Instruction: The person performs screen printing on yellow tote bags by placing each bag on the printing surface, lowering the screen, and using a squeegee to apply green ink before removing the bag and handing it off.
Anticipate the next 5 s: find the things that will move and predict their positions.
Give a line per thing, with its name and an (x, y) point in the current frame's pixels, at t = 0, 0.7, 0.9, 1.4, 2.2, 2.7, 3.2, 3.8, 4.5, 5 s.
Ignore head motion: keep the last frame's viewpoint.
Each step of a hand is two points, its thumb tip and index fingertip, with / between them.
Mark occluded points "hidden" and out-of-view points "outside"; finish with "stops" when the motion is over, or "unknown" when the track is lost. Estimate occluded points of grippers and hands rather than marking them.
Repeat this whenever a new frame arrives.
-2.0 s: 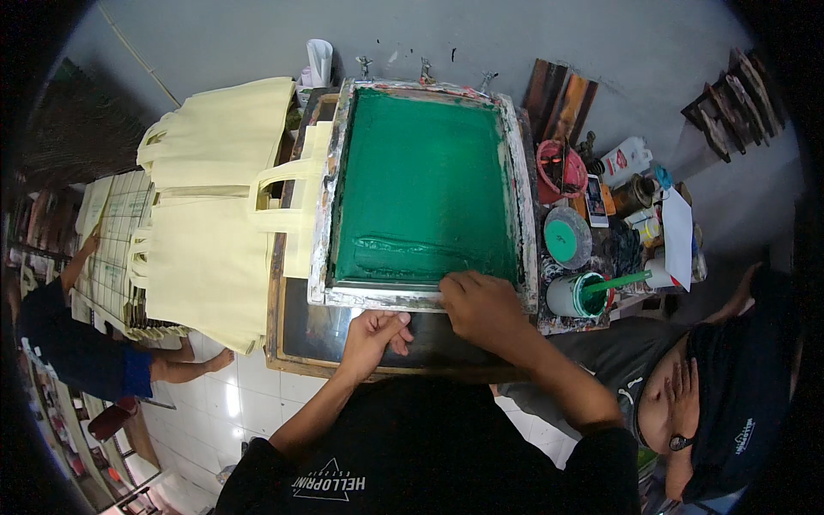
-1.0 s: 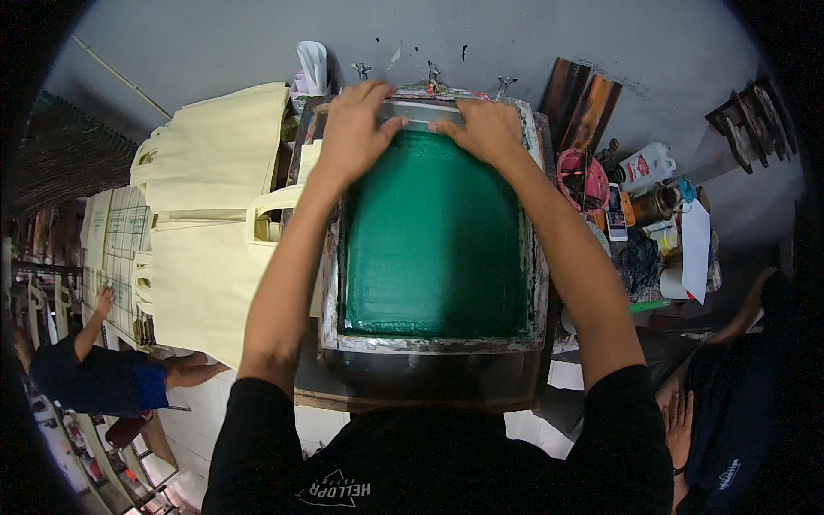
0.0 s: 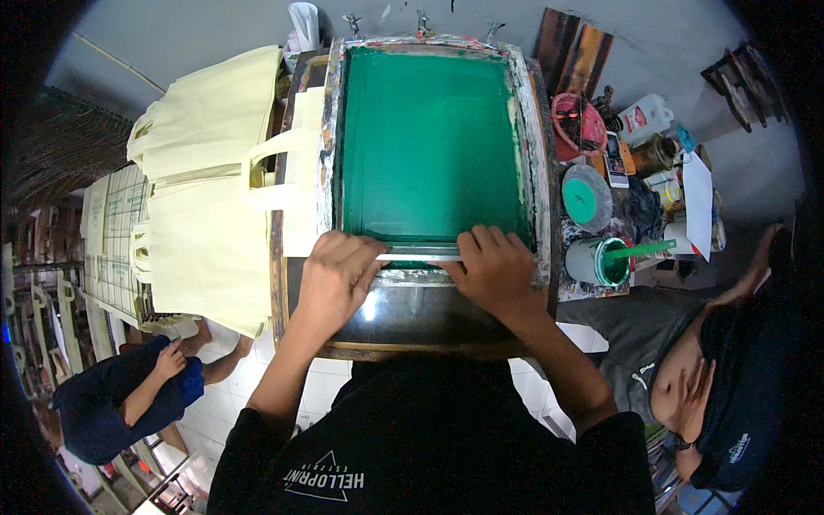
metal squeegee: (420, 254) outside hidden hidden hidden hidden (431, 228) (421, 205) (416, 61) (415, 126)
green printing screen frame: (434, 157) (423, 47) outside outside outside outside (432, 156) stops
yellow tote bag: (300, 178) (300, 178) (414, 162) (256, 215) (103, 211) stops
yellow tote bag: hidden hidden (417, 249) (417, 249) (416, 167) (421, 164) (298, 163) stops
left hand: (380, 268)/(377, 248) (318, 181)/(281, 142) (318, 194)/(294, 175) (234, 175)/(204, 158) (528, 146)/(494, 98) (543, 111)/(508, 72) (415, 286)/(424, 294) (417, 295)/(421, 301) (396, 86)/(389, 68) (383, 128)/(376, 117)
right hand: (445, 263)/(469, 252) outside outside unknown

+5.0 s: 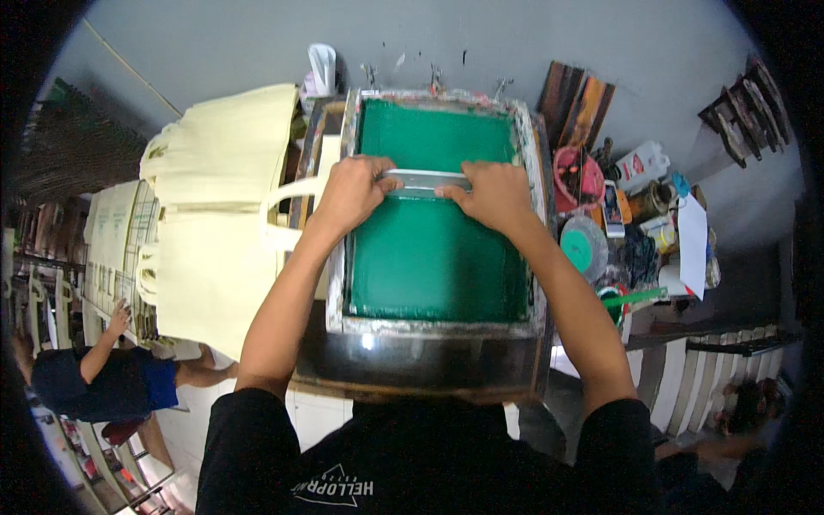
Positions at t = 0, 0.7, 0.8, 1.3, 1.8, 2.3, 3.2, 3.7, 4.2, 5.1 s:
metal squeegee: (425, 183) (430, 304) (432, 305) outside hidden hidden hidden hidden hidden hidden
green printing screen frame: (438, 212) (438, 212) (438, 212) (463, 92) (461, 28) (486, 17) (489, 24) (480, 25) (485, 24) (479, 35)
yellow tote bag: (306, 193) (306, 193) (306, 193) (306, 193) (386, 218) (203, 276) (73, 311) (73, 311) (73, 311) hidden
yellow tote bag: hidden hidden hidden hidden hidden hidden (223, 282) (223, 284) (221, 283) (323, 278)
left hand: (396, 184)/(389, 172) (379, 332)/(346, 282) (375, 334)/(320, 284) (324, 231)/(299, 197) (269, 236)/(259, 231) (246, 249)/(233, 232) (265, 233)/(259, 213) (269, 230)/(273, 215) (291, 251)/(270, 217) (388, 249)/(378, 197)
right hand: (437, 194)/(471, 183) (458, 318)/(469, 306) (472, 317)/(477, 304) (562, 23)/(578, 13) outside outside outside outside outside outside

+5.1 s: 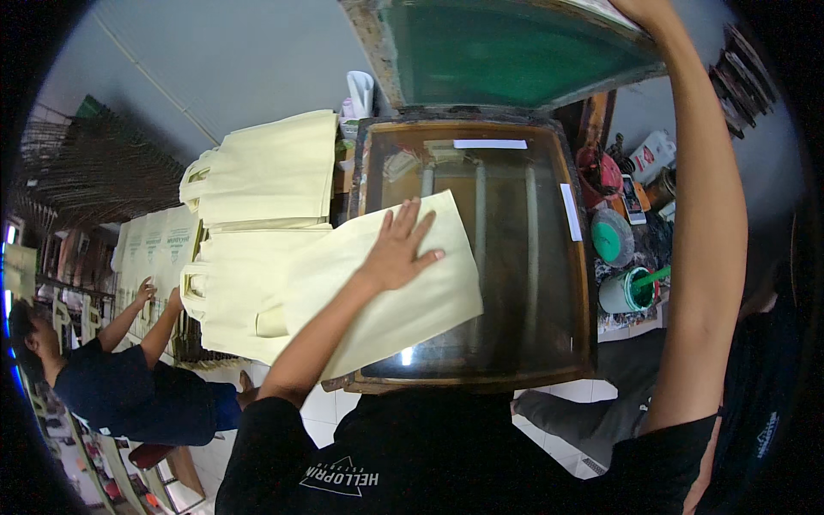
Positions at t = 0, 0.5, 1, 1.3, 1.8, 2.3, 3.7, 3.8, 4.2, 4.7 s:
metal squeegee: hidden hidden hidden hidden hidden (508, 152) (456, 117) (457, 118) (459, 142) (473, 220)
green printing screen frame: (502, 54) (484, 58) (476, 58) (470, 57) (471, 56) (480, 181) (479, 215) stops
yellow tote bag: (380, 283) (421, 270) (461, 231) (466, 229) (460, 228) (378, 215) stops
left hand: (442, 248)/(429, 203) (508, 231)/(491, 189) (554, 203)/(524, 161) (558, 202)/(527, 160) (557, 198)/(525, 156) (478, 265)/(483, 255) (465, 325)/(480, 325) (462, 272)/(471, 265) (439, 140)/(432, 129) (445, 221)/(437, 212)
right hand: outside outside outside outside outside (561, 179)/(571, 177) (473, 121)/(486, 113) (469, 126)/(486, 116) (472, 150)/(499, 141) (487, 231)/(516, 216)

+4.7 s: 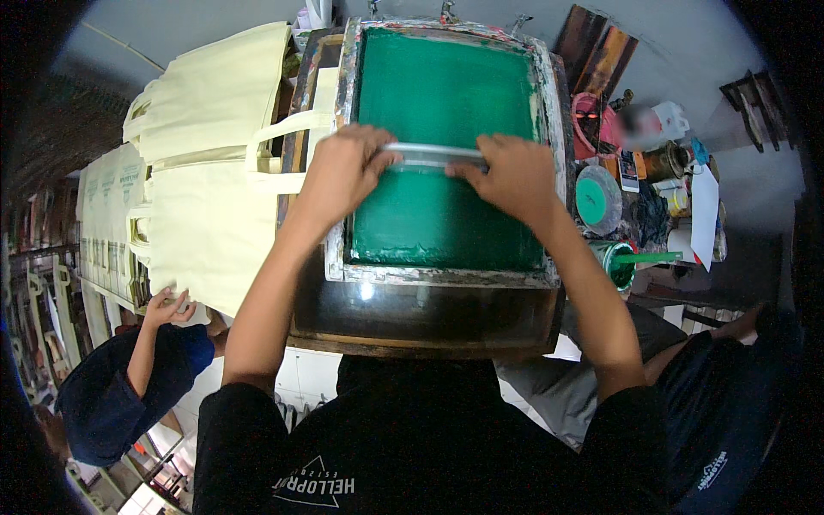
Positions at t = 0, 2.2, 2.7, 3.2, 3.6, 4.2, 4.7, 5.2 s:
green printing screen frame: (447, 154) hidden hidden outside outside outside outside outside
bunch of yellow tote bags: hidden (211, 237) (215, 246) (235, 211) (379, 183) (412, 171) (415, 165) (416, 165)
left hand: (396, 157)/(388, 144) (288, 180)/(270, 148) (244, 203)/(241, 180) (240, 118)/(242, 93) (478, 116)/(464, 99) (357, 97)/(357, 72) (324, 79)/(332, 71) (394, 119)/(391, 88)

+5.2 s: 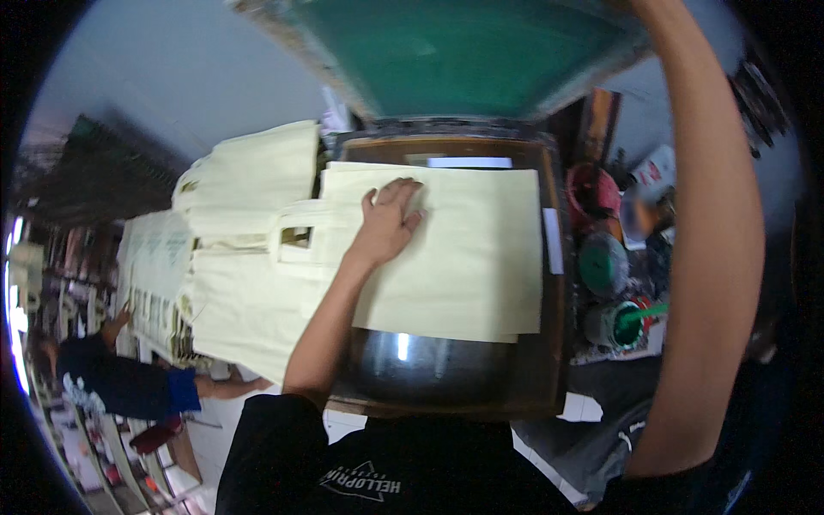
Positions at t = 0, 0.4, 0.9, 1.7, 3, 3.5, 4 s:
green printing screen frame: (457, 54) (475, 55) (475, 54) (453, 64) hidden hidden (431, 70)
bunch of yellow tote bags: (431, 254) (415, 254) (415, 254) (469, 323) stops
left hand: (409, 215)/(405, 188) (293, 239)/(291, 217) (294, 231)/(292, 214) (380, 202)/(378, 165) (539, 223)/(517, 175) (543, 222)/(515, 176) (546, 215)/(510, 161)

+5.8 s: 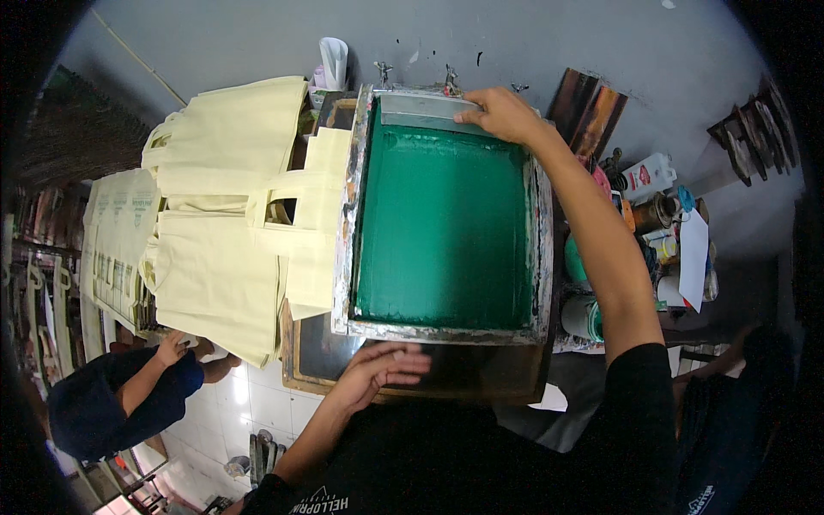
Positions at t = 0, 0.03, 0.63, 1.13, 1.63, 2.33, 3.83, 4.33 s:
metal squeegee: (438, 113) (438, 107) (437, 133) (435, 194) (429, 302) (539, 41) hidden hidden
green printing screen frame: (444, 219) (446, 217) (446, 217) (446, 217) (446, 217) (455, 111) hidden hidden
left hand: (404, 352)/(418, 351) (406, 354)/(420, 353) (410, 133)/(404, 121) (411, 192)/(399, 178) (391, 317)/(389, 299) (342, 235)/(311, 187) (529, 215)/(520, 165) (535, 214)/(509, 159)
right hand: (456, 119)/(466, 107) (457, 114)/(466, 103) (449, 142)/(480, 131) (453, 206)/(487, 196) (454, 313)/(479, 306) (623, 78)/(632, 93) unknown

